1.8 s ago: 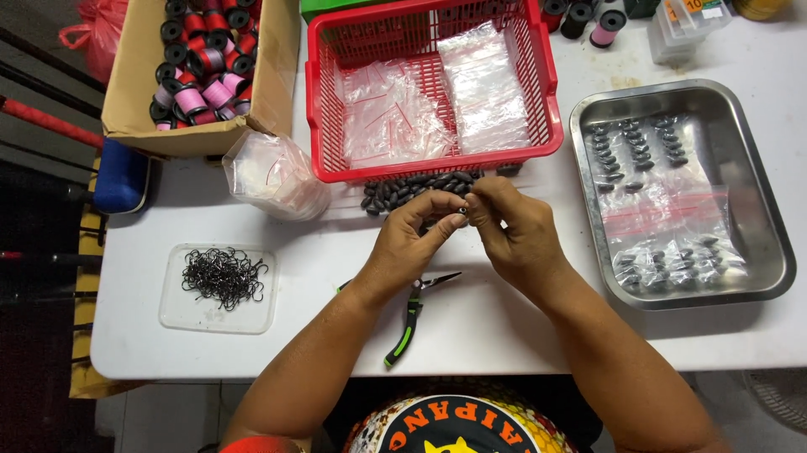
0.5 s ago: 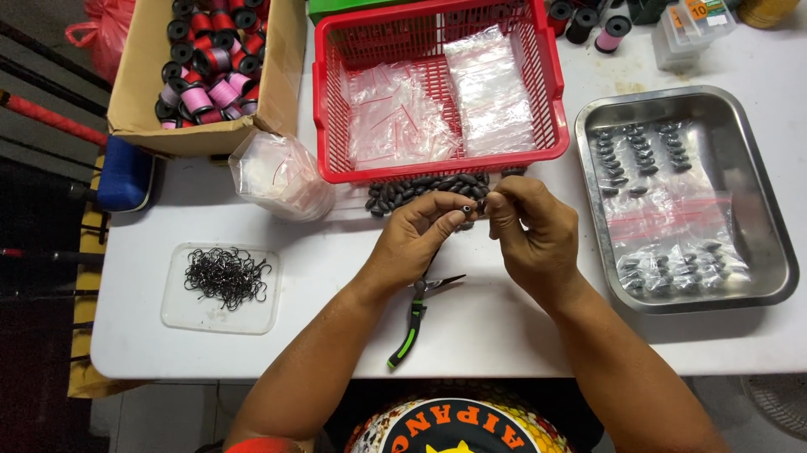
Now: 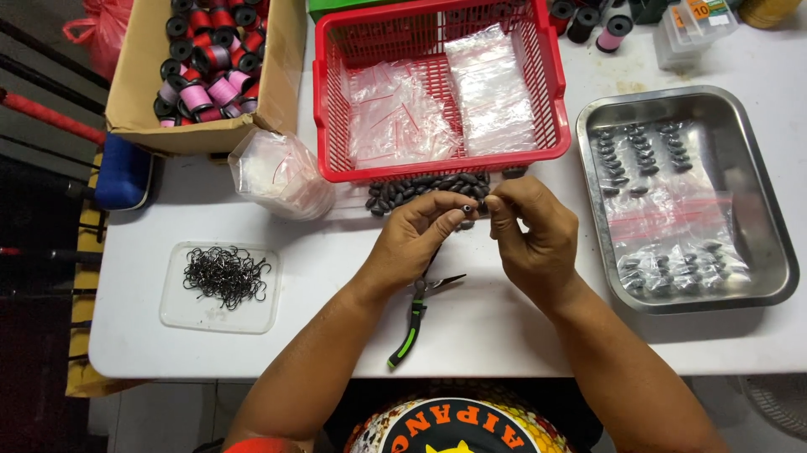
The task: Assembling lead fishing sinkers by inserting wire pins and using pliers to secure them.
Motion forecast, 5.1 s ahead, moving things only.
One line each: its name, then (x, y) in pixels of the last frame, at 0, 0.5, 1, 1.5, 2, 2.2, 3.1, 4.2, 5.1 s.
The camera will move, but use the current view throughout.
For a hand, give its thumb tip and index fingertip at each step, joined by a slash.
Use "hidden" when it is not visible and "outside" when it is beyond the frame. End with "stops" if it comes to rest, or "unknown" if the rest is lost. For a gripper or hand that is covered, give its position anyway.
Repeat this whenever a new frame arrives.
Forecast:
left hand: (463, 212)/(474, 201) (472, 222)/(473, 202) (476, 223)/(472, 203) (469, 216)/(463, 202) stops
right hand: (496, 195)/(491, 200) (500, 197)/(495, 202) (489, 194)/(487, 200) (498, 199)/(492, 201) (489, 201)/(486, 202) (482, 203)/(479, 204) (482, 190)/(480, 196) stops

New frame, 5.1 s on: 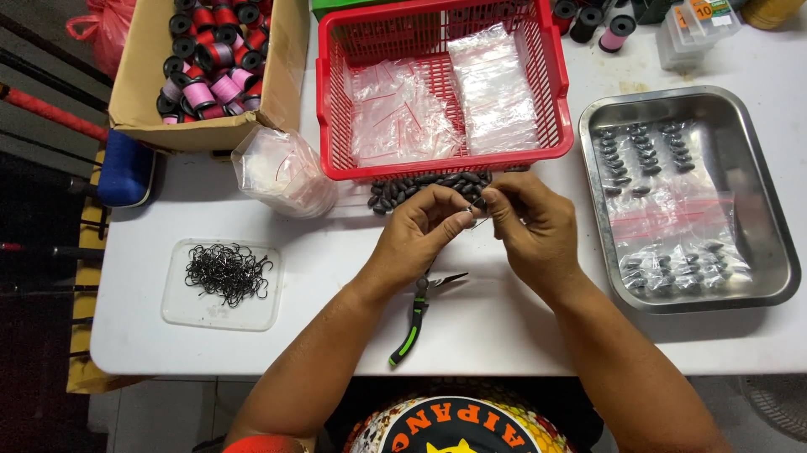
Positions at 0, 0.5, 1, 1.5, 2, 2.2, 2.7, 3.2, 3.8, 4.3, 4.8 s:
thin wire pin: (483, 221) (480, 224) (482, 224) (484, 224) (484, 226) (485, 226) (478, 235) (479, 239) (487, 227) stops

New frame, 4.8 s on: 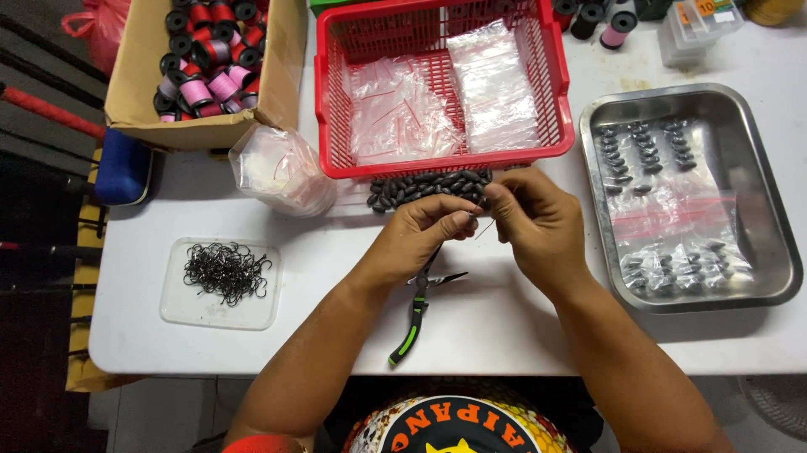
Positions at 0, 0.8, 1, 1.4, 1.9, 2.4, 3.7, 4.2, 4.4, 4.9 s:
dark gray oval lead sinker: (473, 218) (471, 216) (472, 217) (469, 215) (472, 216) (467, 214) (447, 189) (447, 189) (440, 190) (442, 194)
thin wire pin: (487, 228) (489, 223) (484, 228) (476, 243) (487, 228) (478, 238) (453, 196) (454, 198) hidden hidden
left hand: (467, 213)/(476, 205) (465, 212)/(475, 205) (467, 213)/(476, 205) (463, 210)/(475, 206) (465, 212)/(476, 206) (461, 208)/(473, 204) (443, 190)/(450, 190) (439, 189)/(448, 189) stops
right hand: (488, 185)/(485, 191) (502, 177)/(499, 185) (491, 183)/(488, 190) (472, 196)/(470, 205) (493, 179)/(490, 187) (475, 190)/(475, 199) (462, 204)/(447, 185) (466, 204)/(452, 191) (489, 187)/(476, 171) (515, 195)/(520, 200)

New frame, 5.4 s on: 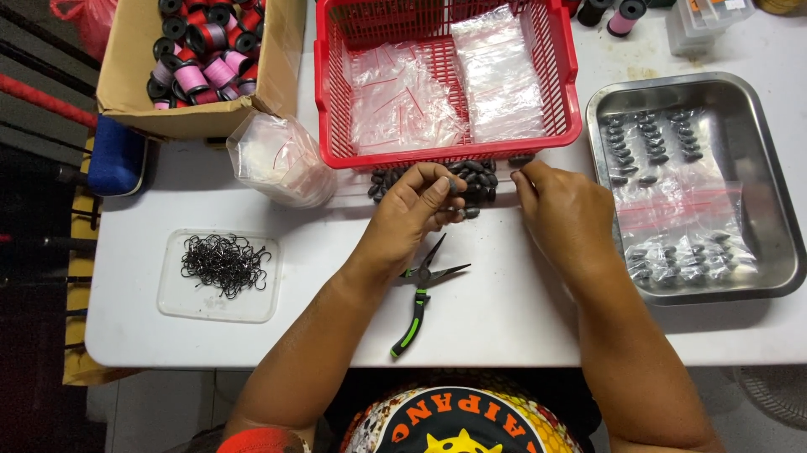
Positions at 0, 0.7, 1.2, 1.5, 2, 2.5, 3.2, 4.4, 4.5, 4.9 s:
dark gray oval lead sinker: (453, 187) (462, 195) (464, 198) (465, 195) (461, 194) (456, 219) hidden hidden hidden hidden
left hand: (444, 179)/(449, 176) (461, 195)/(462, 190) (466, 196)/(466, 188) (458, 189)/(462, 184) (457, 185)/(462, 181) (420, 287)/(408, 269) (419, 304)/(395, 251) stops
right hand: (521, 173)/(525, 184) (580, 112)/(571, 112) (544, 107)/(549, 123) (547, 136)/(550, 120) (461, 198)/(462, 183) (460, 218)/(450, 210) (427, 271)/(425, 267) (426, 273)/(425, 268) (422, 277)/(423, 270) (425, 269)/(425, 266)

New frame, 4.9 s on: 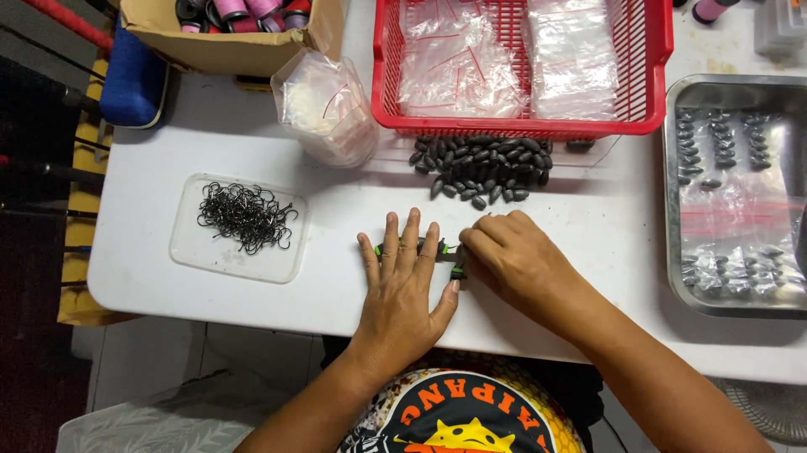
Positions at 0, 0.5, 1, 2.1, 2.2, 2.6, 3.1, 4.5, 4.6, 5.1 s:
right hand: (467, 250)/(467, 246) (461, 256)/(465, 249) (464, 245)/(468, 241) (464, 264)/(464, 256) (464, 254)/(464, 247) (483, 254)/(483, 248) (538, 215)/(537, 204) (475, 257)/(476, 261) (473, 255)/(474, 257) (482, 259)/(476, 255)

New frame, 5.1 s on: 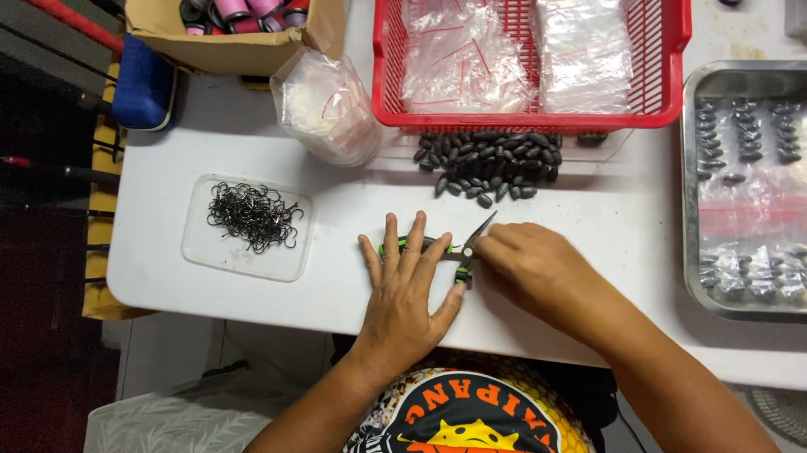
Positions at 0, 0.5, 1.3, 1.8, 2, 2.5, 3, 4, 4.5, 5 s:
dark gray oval lead sinker: hidden (526, 218) (527, 216) (546, 218) (537, 221) (544, 217) (536, 219) hidden hidden hidden
left hand: (461, 289)/(448, 236) (466, 298)/(440, 232) (447, 299)/(427, 259) (451, 288)/(434, 265) (483, 273)/(473, 239) (538, 269)/(549, 217) (535, 275)/(535, 223) (473, 301)/(435, 222) stops
right hand: (486, 261)/(481, 257) (523, 221)/(523, 213) (525, 220)/(525, 210) (553, 225)/(543, 204) (544, 229)/(532, 211) (546, 227)/(526, 213) (542, 224)/(528, 210) (489, 245)/(474, 241) (485, 252)/(474, 246) (486, 250)/(473, 254)

